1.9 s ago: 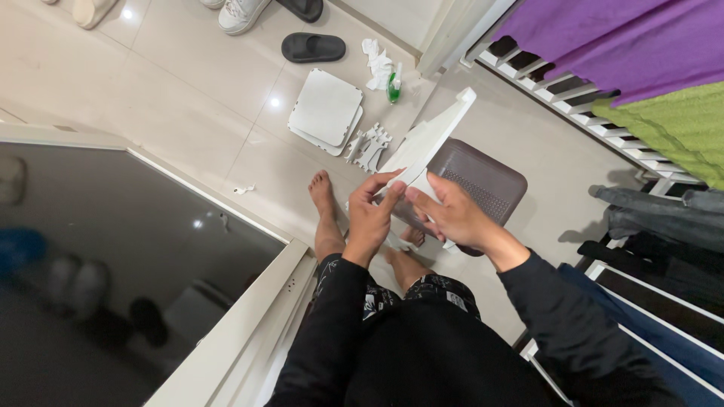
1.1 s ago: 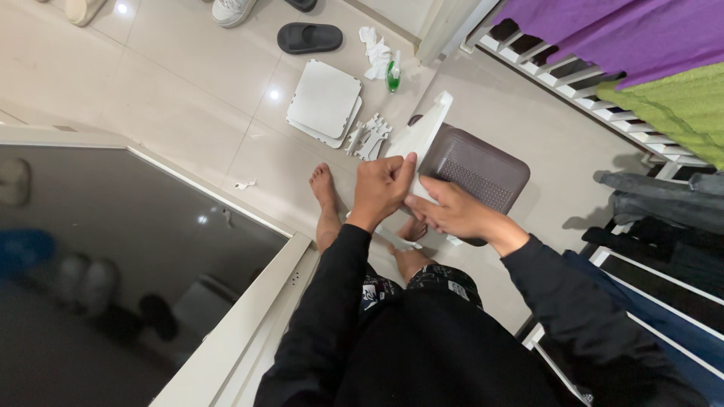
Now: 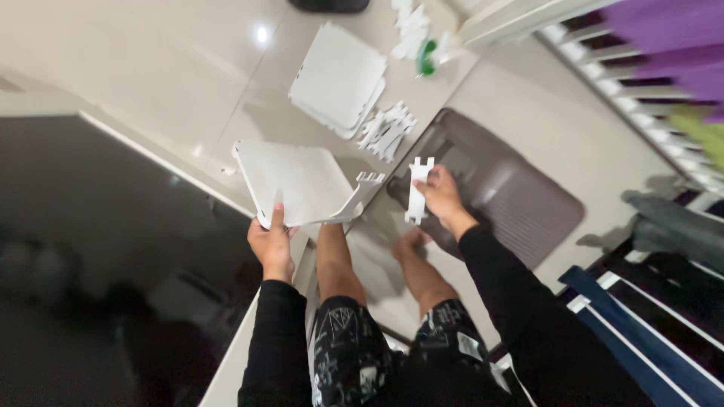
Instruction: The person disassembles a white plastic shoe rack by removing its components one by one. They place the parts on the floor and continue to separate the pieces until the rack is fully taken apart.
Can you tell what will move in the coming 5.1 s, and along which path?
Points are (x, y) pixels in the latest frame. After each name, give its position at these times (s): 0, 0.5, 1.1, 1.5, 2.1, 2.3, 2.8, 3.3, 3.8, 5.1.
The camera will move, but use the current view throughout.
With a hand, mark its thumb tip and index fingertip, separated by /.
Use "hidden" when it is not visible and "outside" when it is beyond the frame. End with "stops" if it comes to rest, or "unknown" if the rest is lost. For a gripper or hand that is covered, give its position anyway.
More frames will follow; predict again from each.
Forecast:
white plastic shelf panel: (294, 183) (289, 167) (320, 175) (399, 202) (530, 214) (385, 223) (332, 231) (310, 200) (334, 202) (533, 233)
white notched rack connector: (417, 190) (389, 150) (379, 148) stops
white notched rack connector: (358, 198) (340, 187) (355, 212) (408, 241) (537, 333) (589, 357) (457, 240) (399, 174) (393, 143) hidden
left hand: (279, 205)/(280, 206) (273, 197)/(275, 200) (301, 187)/(302, 194) (376, 193)/(361, 189) (463, 249)/(445, 257) (353, 227)/(346, 252) (320, 244)/(312, 247) (299, 218)/(297, 224) (309, 225)/(309, 223) (467, 218)/(468, 206)
right hand: (416, 183)/(425, 173) (397, 148)/(407, 142) (360, 208)/(363, 190) (398, 248)/(408, 241) (511, 329)/(510, 318) (568, 324)/(555, 312) (465, 229)/(468, 223) (409, 175)/(415, 166) (403, 162)/(409, 160) (553, 261)/(564, 256)

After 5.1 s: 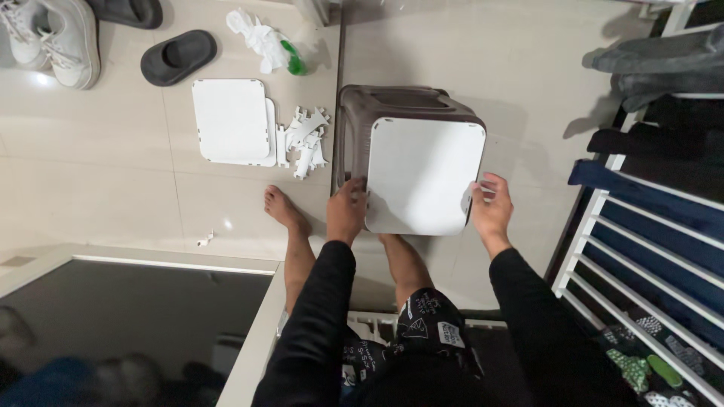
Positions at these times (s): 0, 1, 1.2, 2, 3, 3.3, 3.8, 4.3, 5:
white plastic shelf panel: (424, 176) (428, 160) stops
crumpled white tissue: (258, 40) (258, 40) (258, 40) (256, 50) (249, 71) (230, 152) (230, 171) (265, 233) (399, 368)
green spray bottle: (294, 59) (294, 59) (294, 59) (294, 59) (294, 59) (294, 59) (293, 59) (280, 196) (456, 366)
left hand: (361, 194)/(359, 181) (248, 187)/(273, 173) (253, 193)/(274, 190) (250, 173)/(257, 173) (252, 167)/(256, 167) (258, 160)/(257, 162) (250, 178)/(244, 179) (271, 209)/(292, 208) (398, 289)/(397, 286)
right hand: (475, 188)/(484, 178) (242, 198)/(245, 183) (264, 171)/(266, 153) (280, 61)/(274, 49) (275, 89)/(271, 81) (275, 162)/(270, 159) (287, 56)/(300, 52) (276, 158)/(282, 142) (472, 339)/(479, 309)

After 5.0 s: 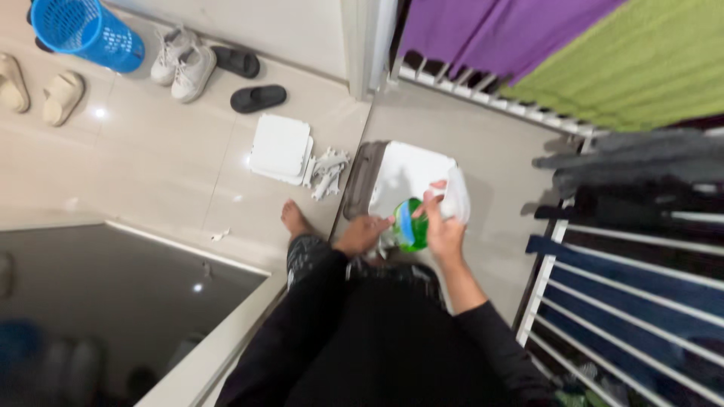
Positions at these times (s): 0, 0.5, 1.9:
crumpled white tissue: (385, 243) (371, 244) (345, 296)
green spray bottle: (419, 220) (447, 250) (448, 242)
left hand: (388, 220)/(386, 230) (365, 226)/(367, 232) (332, 281)/(340, 281)
right hand: (428, 193)/(433, 186) (432, 240)/(439, 235) (430, 239)/(437, 228)

